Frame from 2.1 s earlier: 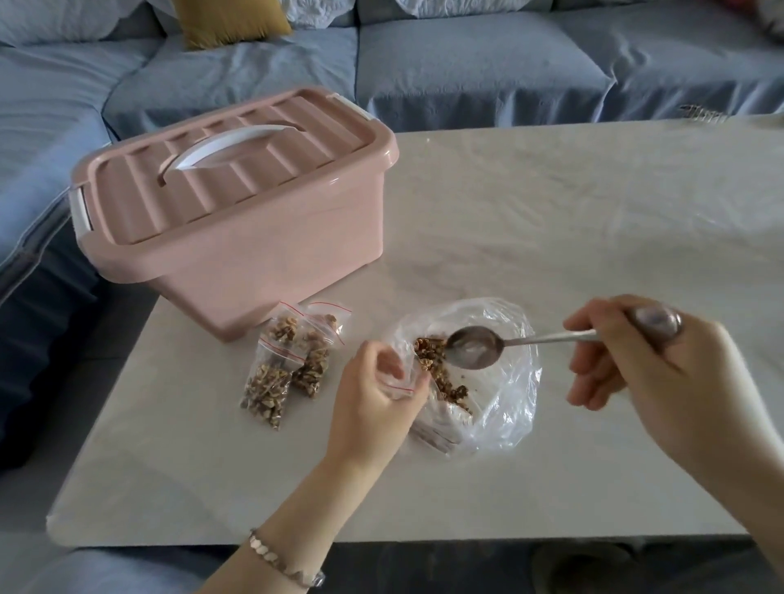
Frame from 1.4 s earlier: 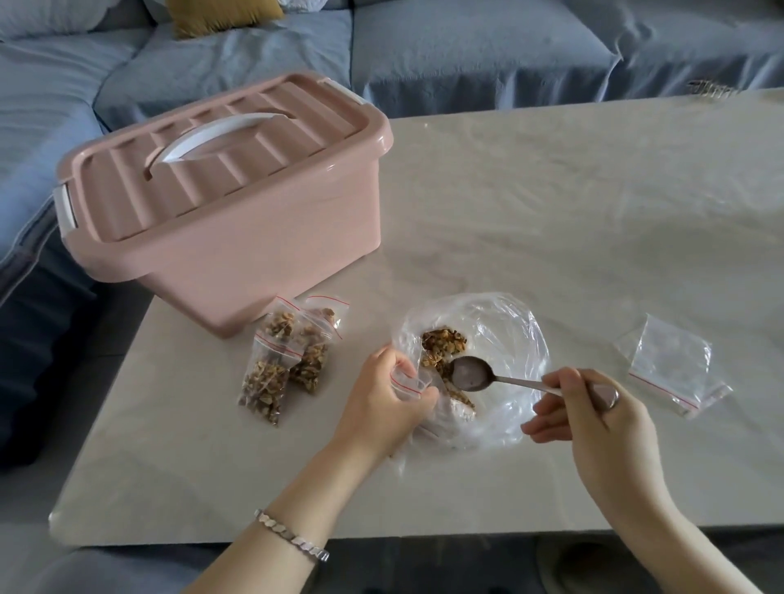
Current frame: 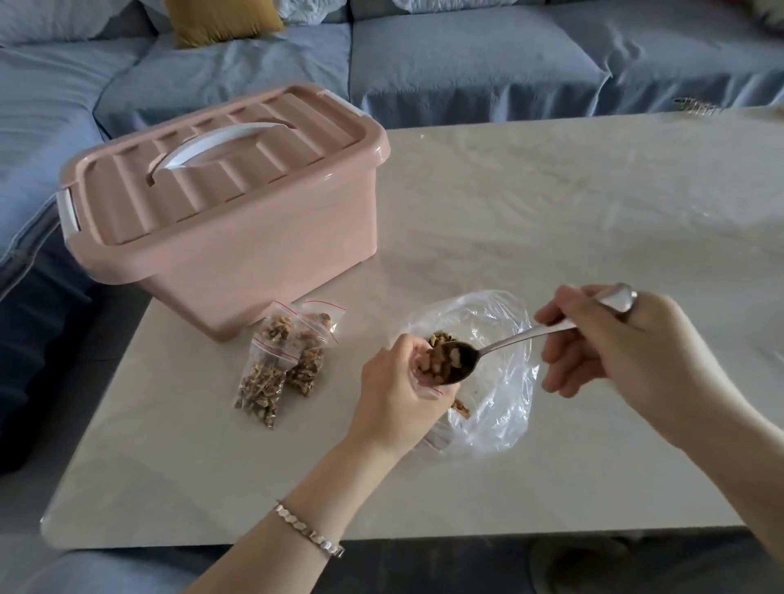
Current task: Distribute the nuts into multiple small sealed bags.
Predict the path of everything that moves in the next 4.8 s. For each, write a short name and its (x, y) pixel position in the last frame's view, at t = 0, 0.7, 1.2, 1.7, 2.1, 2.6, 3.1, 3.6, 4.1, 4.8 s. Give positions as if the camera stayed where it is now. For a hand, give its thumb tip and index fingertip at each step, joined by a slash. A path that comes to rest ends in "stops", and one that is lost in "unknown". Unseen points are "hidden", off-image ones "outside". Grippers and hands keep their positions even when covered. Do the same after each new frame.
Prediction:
metal spoon: (524, 336) (528, 357) (512, 376) (562, 348) (498, 357) (529, 358) (523, 376) (529, 354) (455, 396) (521, 395)
small clear zip bag with red stripe: (426, 386) (396, 389) (405, 381) (392, 384) (414, 393) (395, 387) (392, 381) (400, 392) (399, 406) (313, 378)
left hand: (463, 379)/(433, 360) (433, 365)/(412, 352) (441, 375)/(421, 361) (422, 375)/(406, 363) (440, 378)/(417, 365) (430, 373)/(407, 361) (430, 368)/(406, 358) (429, 385)/(406, 370) (424, 390)/(404, 372) (335, 356)/(298, 352)
right hand: (557, 285)/(537, 322) (557, 343)/(535, 359) (553, 361)/(528, 374) (642, 328)/(588, 348) (508, 323)/(495, 364) (563, 341)/(539, 356) (567, 363)/(540, 375) (583, 323)/(556, 354) (485, 393)/(459, 394) (542, 420)/(518, 413)

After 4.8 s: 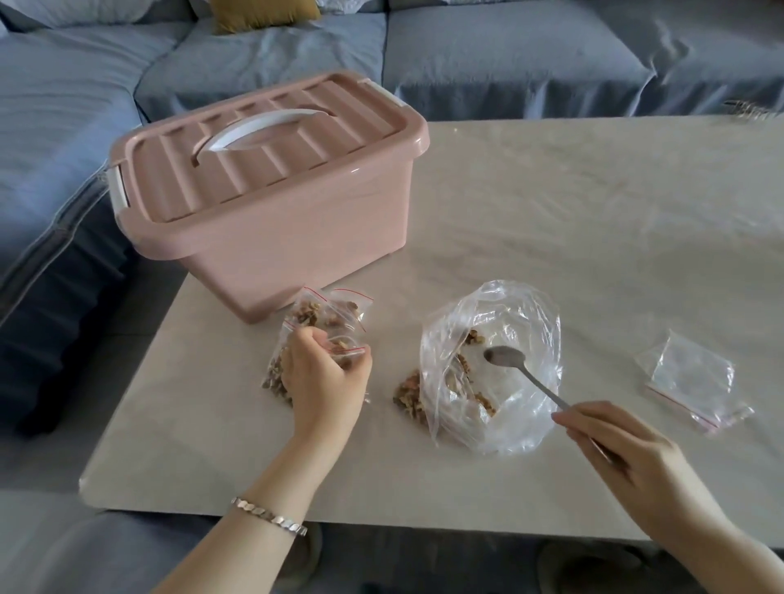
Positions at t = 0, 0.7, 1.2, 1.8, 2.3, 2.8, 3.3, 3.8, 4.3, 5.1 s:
metal spoon: (551, 396) (567, 404) stops
small clear zip bag with red stripe: (691, 378) (691, 378) (691, 378) (701, 374) (697, 370) (650, 339) (546, 321) (553, 367) (535, 367) (557, 341)
left hand: (363, 344)/(327, 338) (424, 344)/(397, 315) (520, 365)/(512, 370) (535, 387)/(547, 378) (560, 387)/(572, 377) (648, 348)/(635, 349) (531, 335)/(519, 292) (542, 353)/(566, 371) (517, 357)/(545, 387) (548, 343)/(563, 354)
right hand: (574, 423)/(547, 414) (669, 390)/(675, 369) (677, 395)/(680, 402) (662, 393)/(668, 384) (681, 395)/(666, 384) (625, 350)/(627, 336) (548, 349)/(550, 347) (525, 360)/(550, 354) (512, 383)/(533, 373) (518, 356)/(552, 364)

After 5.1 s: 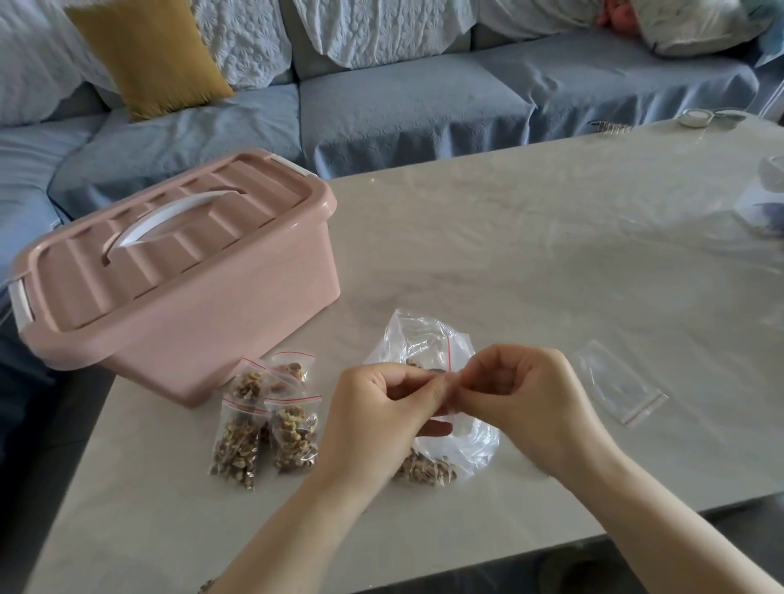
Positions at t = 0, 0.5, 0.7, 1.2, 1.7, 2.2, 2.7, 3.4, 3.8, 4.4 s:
small clear zip bag with red stripe: (448, 377) (449, 344) (440, 348) (433, 356) (422, 343) (441, 370) (430, 391) (406, 405) (410, 423) (363, 410)
left hand: (455, 375)/(467, 383) (446, 344)/(461, 352) (430, 350)/(449, 361) (422, 351)/(442, 359) (427, 372)/(414, 388) (484, 419)/(432, 299) (438, 409)/(411, 352) (410, 416)/(397, 371) (418, 437)/(405, 380) (408, 410)/(370, 397)
right hand: (433, 392)/(458, 395) (444, 357)/(468, 359) (446, 349)/(470, 350) (449, 342)/(489, 347) (420, 377)/(415, 373) (442, 368)/(424, 343) (445, 391)/(409, 393) (403, 410)/(395, 409) (404, 416)/(381, 387) (465, 403)/(459, 389)

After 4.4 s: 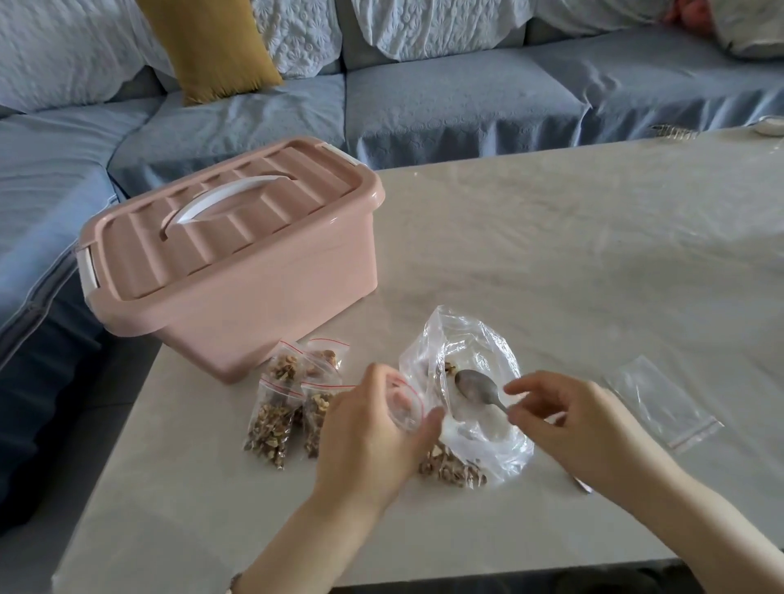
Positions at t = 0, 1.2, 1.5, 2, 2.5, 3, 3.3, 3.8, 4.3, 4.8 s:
metal spoon: (514, 418) (552, 387) (526, 408) (524, 401) (499, 428) (500, 422) (524, 416) (578, 377) (574, 358) (557, 393)
small clear zip bag with red stripe: (402, 404) (398, 369) (428, 388) (401, 395) (400, 408) (393, 418) (376, 412) (435, 391) stops
large clear plastic bag of nuts: (467, 397) (467, 397) (505, 395) (477, 393) (461, 411) stops
left hand: (448, 409)/(409, 391) (426, 355)/(406, 349) (451, 385)/(430, 372) (418, 388)/(400, 378) (421, 404)/(404, 392) (417, 411)/(396, 399) (405, 401)/(380, 387) (497, 401)/(443, 352) (481, 390)/(439, 378) (482, 384)/(433, 370)
right hand: (506, 408)/(500, 393) (586, 405)/(577, 420) (556, 415)/(546, 437) (552, 412)/(540, 424) (527, 430)/(515, 445) (534, 399)/(511, 419) (575, 393)/(545, 414) (642, 345)/(607, 371) (642, 327)/(603, 353) (619, 377)/(579, 398)

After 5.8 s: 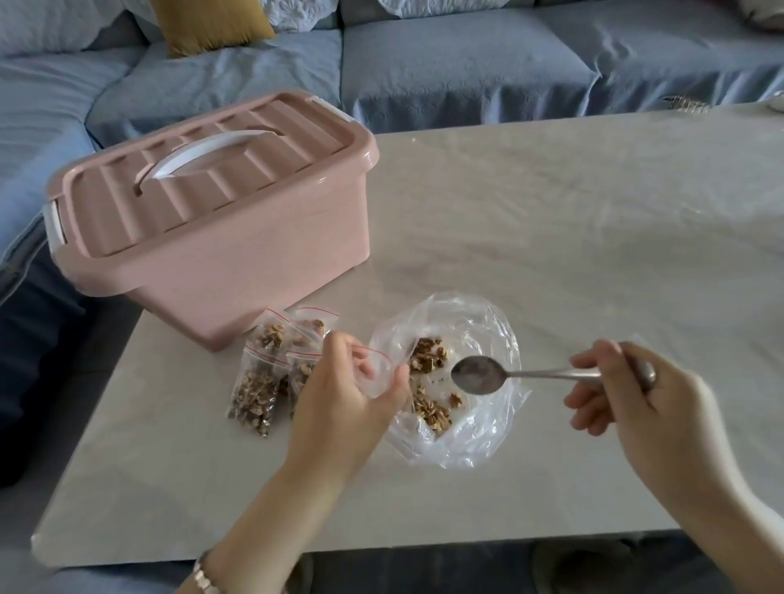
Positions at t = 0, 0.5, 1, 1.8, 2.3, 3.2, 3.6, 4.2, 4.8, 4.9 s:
metal spoon: (549, 374) (505, 406) (509, 410) (546, 333) (505, 309) (489, 395) (504, 404) (532, 328) (544, 333) (574, 354)
small clear zip bag with red stripe: (372, 377) (396, 407) (393, 404) (419, 383) (420, 380) (391, 388) (377, 385) (403, 385) (383, 392) (362, 395)
left hand: (412, 362)/(372, 355) (418, 398)/(386, 389) (412, 402)/(385, 390) (455, 384)/(424, 369) (454, 377)/(418, 368) (423, 384)/(391, 370) (411, 381)/(382, 365) (456, 392)/(411, 366) (428, 387)/(395, 372) (406, 388)/(373, 371)
right hand: (605, 336)/(572, 364) (547, 374)/(524, 400) (554, 386)/(527, 408) (614, 280)/(582, 314) (521, 229)/(513, 291) (521, 380)/(495, 394) (550, 386)/(518, 401) (590, 250)/(556, 305) (624, 270)/(556, 321) (646, 293)/(592, 342)

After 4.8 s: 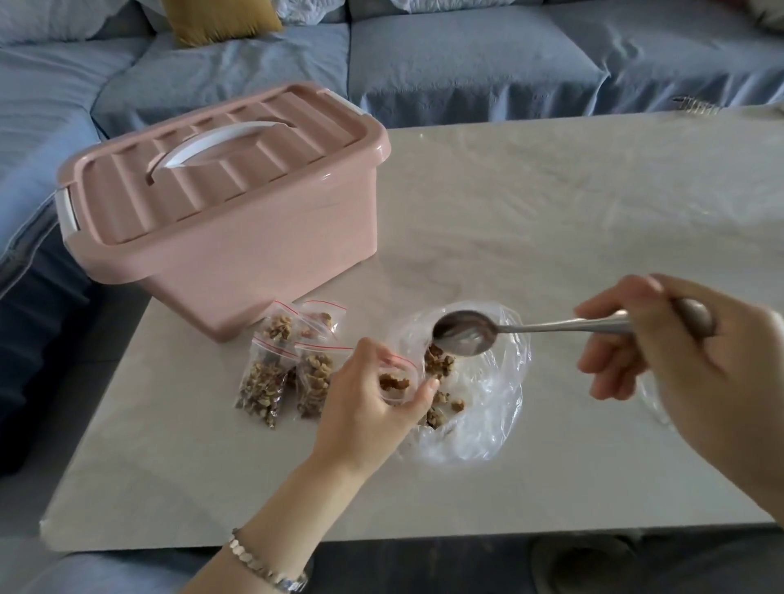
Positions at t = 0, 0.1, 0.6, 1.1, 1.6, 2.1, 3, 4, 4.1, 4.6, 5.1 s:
metal spoon: (564, 326) (588, 349) (543, 393) (532, 387) (495, 400) (526, 402) (570, 345) (492, 358) (491, 363) (552, 394) (539, 401)
small clear zip bag with red stripe: (393, 385) (372, 387) (397, 402) (394, 400) (415, 396) (402, 396) (432, 389) (429, 394) (425, 395) (394, 408) (398, 405)
left hand: (439, 381)/(405, 365) (416, 381)/(383, 364) (427, 394)/(405, 384) (435, 393)/(401, 381) (450, 396)/(423, 377) (432, 383)/(406, 373) (468, 392)/(436, 360) (466, 390)/(430, 371) (464, 389)/(426, 369) (420, 405)/(399, 394) (424, 399)/(399, 386)
right hand: (649, 263)/(575, 314) (665, 289)/(606, 338) (593, 358)/(560, 387) (580, 380)/(546, 395) (529, 393)/(499, 405) (576, 391)/(539, 403) (649, 285)/(610, 329) (517, 309)/(497, 359) (521, 318)/(495, 364) (588, 349)/(562, 387) (601, 372)/(564, 399)

